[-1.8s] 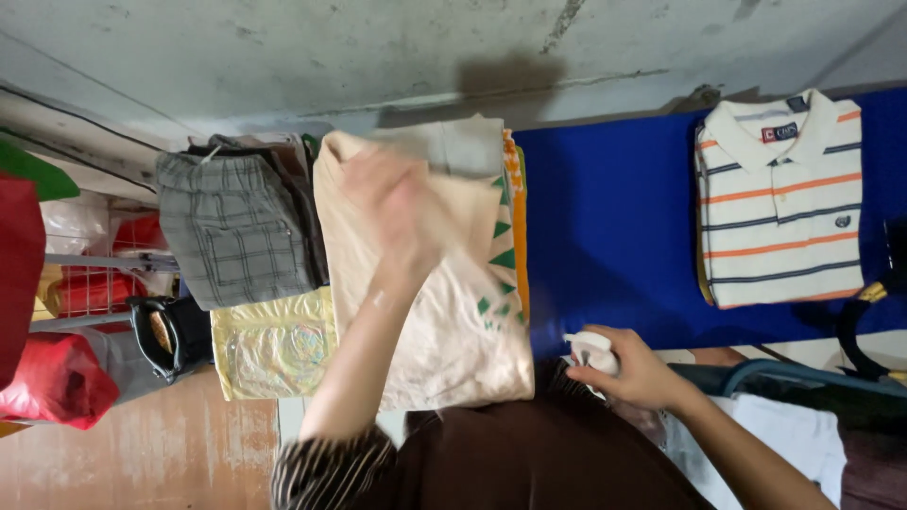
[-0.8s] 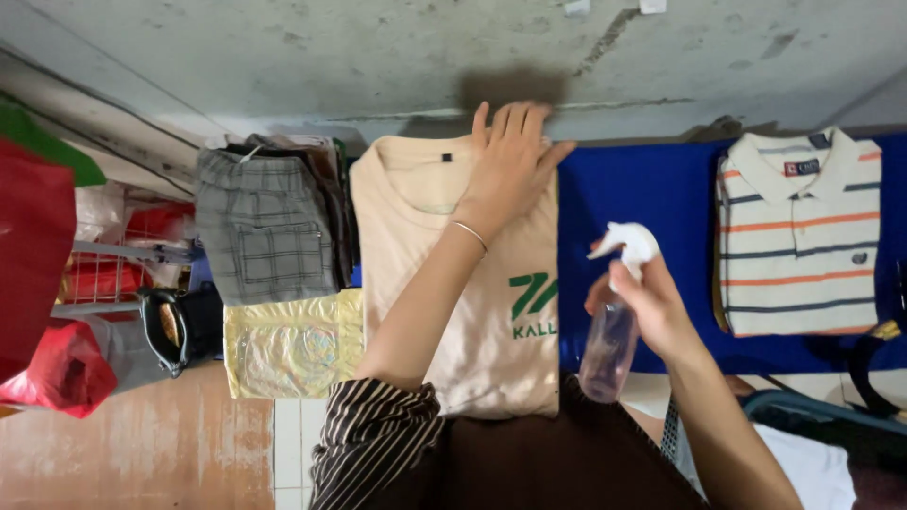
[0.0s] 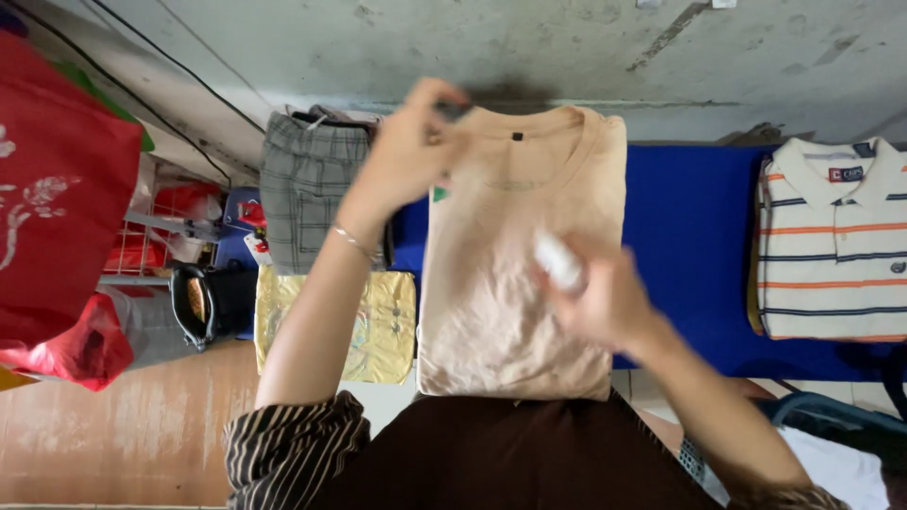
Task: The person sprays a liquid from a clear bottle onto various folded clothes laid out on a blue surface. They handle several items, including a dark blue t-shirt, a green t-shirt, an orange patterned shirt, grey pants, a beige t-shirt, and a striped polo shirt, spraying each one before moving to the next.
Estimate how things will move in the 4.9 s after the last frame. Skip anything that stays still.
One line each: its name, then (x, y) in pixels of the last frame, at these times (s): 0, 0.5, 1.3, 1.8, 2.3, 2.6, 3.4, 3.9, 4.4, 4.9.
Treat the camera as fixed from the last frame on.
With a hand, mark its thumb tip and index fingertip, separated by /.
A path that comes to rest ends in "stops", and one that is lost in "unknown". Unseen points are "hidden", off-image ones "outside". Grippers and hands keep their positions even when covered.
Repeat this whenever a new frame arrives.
clear spray bottle with white trigger: (578, 290) (477, 331) (634, 414) (663, 272) stops
left hand: (468, 139)/(462, 106) (583, 175)/(583, 149) (555, 202)/(563, 152) (508, 236)/(494, 186) (593, 202)/(596, 161) (580, 254)/(572, 204) (431, 304)/(427, 287) (582, 333)/(547, 277) (599, 366)/(572, 295) (596, 369)/(572, 297)
right hand: (528, 288)/(535, 245) (468, 336)/(463, 288) (577, 395)/(579, 365) (645, 223)/(709, 189) (596, 199)/(608, 160) (587, 199)/(599, 161) (513, 336)/(491, 296) (514, 195)/(515, 146) (494, 198)/(491, 150) (493, 197)/(491, 151)

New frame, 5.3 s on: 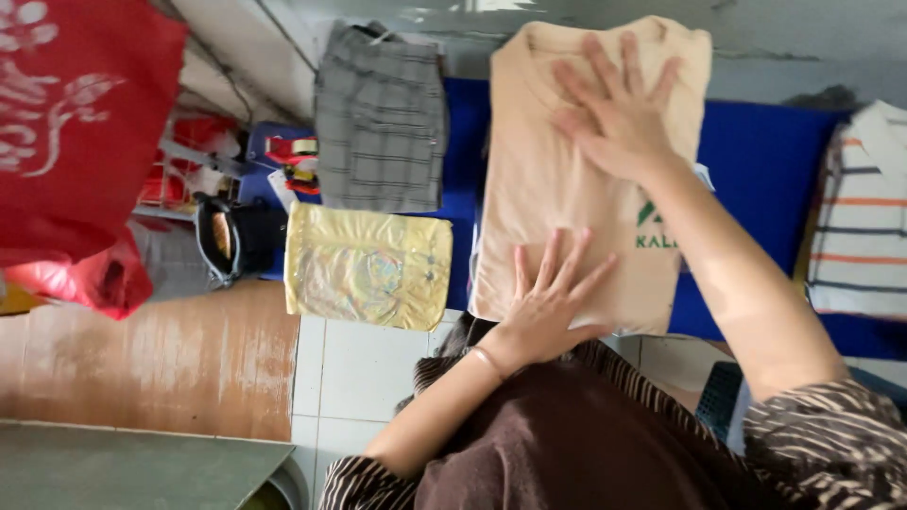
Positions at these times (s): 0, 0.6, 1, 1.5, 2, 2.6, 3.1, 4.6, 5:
white polo shirt with orange and navy stripes: (867, 215) (867, 215) (887, 218) outside (873, 203) (876, 214) outside (544, 210) (541, 194)
left hand: (609, 328)/(605, 254) (658, 266)/(659, 218) (800, 280)/(786, 262) (835, 236)/(832, 245) (783, 268)/(749, 246) (774, 306)/(743, 293) (830, 182)/(831, 187) (466, 164)/(478, 152) (463, 161)/(465, 135)
right hand: (556, 120)/(558, 66) (761, 277)/(770, 271) (773, 299)/(772, 300) (843, 308)/(834, 297) (799, 308)/(794, 305) (818, 312)/(801, 313) (864, 295)/(857, 285) (633, 106)/(606, 105) (645, 120)/(616, 115)

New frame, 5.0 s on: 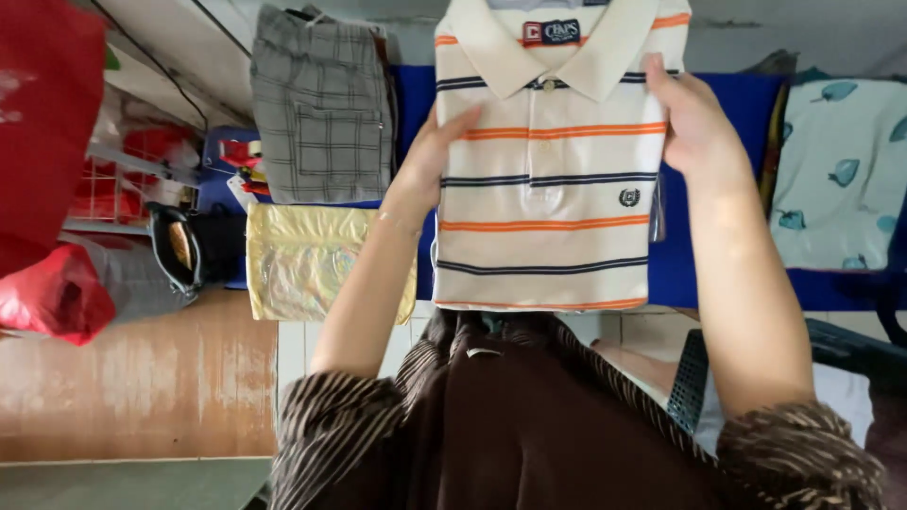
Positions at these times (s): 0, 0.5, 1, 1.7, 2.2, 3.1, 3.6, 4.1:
clear spray bottle with white trigger: (660, 205) (660, 205) (660, 205) (667, 207) (735, 130) (656, 287) (716, 220) (700, 335)
white polo shirt with orange and navy stripes: (550, 149) (555, 156) (583, 169) stops
left hand: (471, 117)/(470, 94) (468, 262)/(464, 184) (615, 143)/(623, 63) (658, 149)/(672, 77) (506, 259)/(459, 221) (479, 260)/(462, 251) (565, 226)/(539, 181) (722, 59)/(696, 5)
right hand: (654, 64)/(623, 65) (616, 247)/(626, 188) (554, 251)/(568, 197) (658, 179)/(702, 155) (785, 80)/(790, 60) (604, 293)/(589, 254) (675, 207)/(671, 193) (650, 336)/(643, 314)

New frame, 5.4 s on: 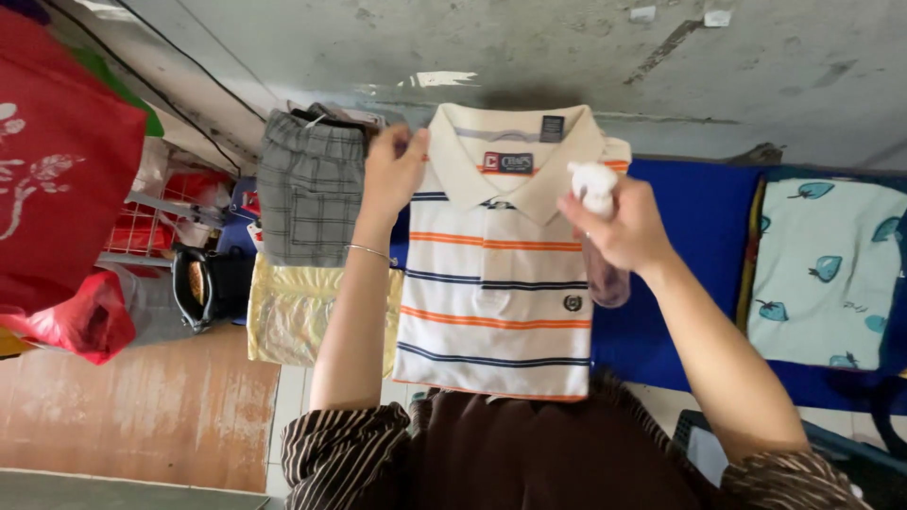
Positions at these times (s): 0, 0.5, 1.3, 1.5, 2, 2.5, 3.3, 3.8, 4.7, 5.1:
clear spray bottle with white trigger: (602, 241) (496, 366) (437, 356) (511, 444) (626, 332) (619, 311) (619, 311) (619, 311) hidden hidden
white polo shirt with orange and navy stripes: (503, 255) (534, 254) (529, 275) (428, 259) stops
light blue strawberry-print garment: (825, 272) (825, 272) (825, 272) (825, 272) (825, 272) (825, 272) (866, 298) (858, 312) (670, 375) (482, 286)
left hand: (422, 131)/(406, 128) (469, 144)/(454, 143) (558, 214)/(580, 176) (442, 170)/(443, 128) (524, 267)/(523, 225) (737, 306)/(743, 274) (818, 287)/(817, 294) (889, 244)/(879, 237) (570, 362)/(574, 331) (419, 178)/(433, 172)
right hand: (562, 218)/(569, 210) (468, 377)/(470, 315) (426, 356)/(439, 300) (475, 452)/(469, 393) (607, 286)/(627, 263) (759, 347)/(796, 366) (850, 393)/(849, 380) (804, 397)/(807, 393) (790, 332)/(777, 275) (543, 210)/(538, 197)

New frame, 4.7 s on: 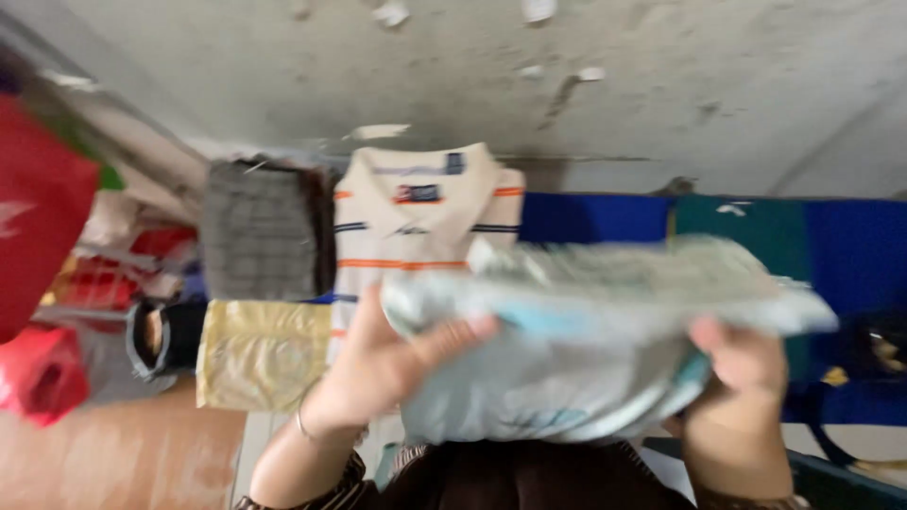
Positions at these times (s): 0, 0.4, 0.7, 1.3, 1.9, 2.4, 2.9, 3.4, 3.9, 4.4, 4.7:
clear spray bottle with white trigger: hidden hidden hidden hidden hidden hidden hidden hidden (600, 264) (606, 275) (572, 312)
light blue strawberry-print garment: (581, 340) (432, 298) (426, 293) (449, 303) stops
left hand: (484, 324)/(489, 299) (362, 197)/(376, 193) (353, 229)/(359, 207) (384, 372)/(354, 297) (409, 308)/(389, 256) (497, 327)/(479, 276) (425, 381)/(390, 339) (361, 435)/(343, 436) (355, 428)/(337, 424) (423, 421)/(386, 383) (566, 442)/(559, 377)
right hand: (680, 299)/(667, 255) (477, 222)/(474, 213) (490, 279)/(487, 263) (492, 407)/(513, 346) (547, 354)/(564, 321) (454, 239)/(433, 213) (419, 254)/(403, 225) (556, 311)/(554, 279) (589, 245)/(597, 227) (567, 277)/(570, 261) (502, 327)/(488, 277)

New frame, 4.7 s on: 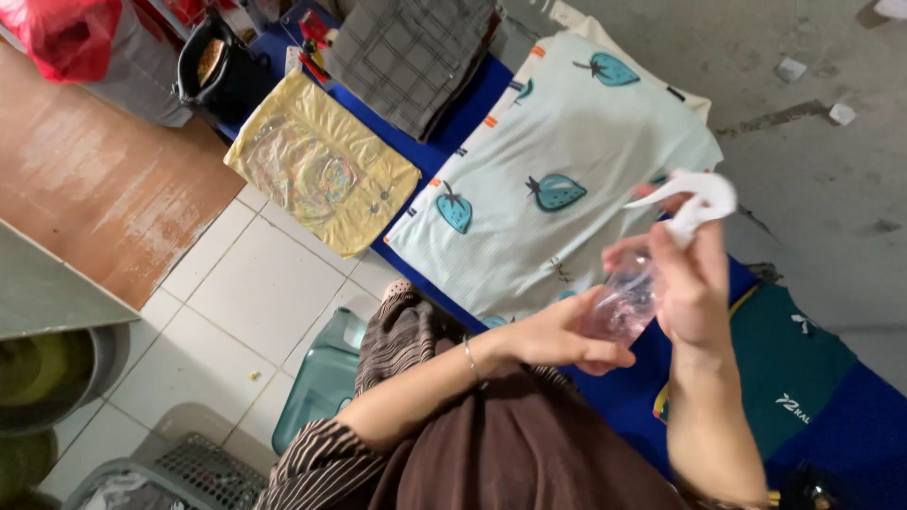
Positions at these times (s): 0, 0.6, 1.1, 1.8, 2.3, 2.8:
clear spray bottle with white trigger: (649, 276) (630, 246) (538, 339) (625, 306) (674, 211) (516, 340)
light blue strawberry-print garment: (556, 191) (556, 191) (516, 181) (534, 179) (538, 191) (529, 165)
left hand: (628, 359)/(630, 312) (496, 122)/(497, 93) (580, 73)/(590, 46) (530, 155)/(557, 146) (511, 182)/(535, 179) (601, 115)/(651, 103)
right hand: (658, 229)/(674, 179) (618, 203)/(669, 172) (509, 324)/(527, 274) (595, 269)/(635, 241) (651, 159)/(716, 124) (499, 317)/(534, 284)

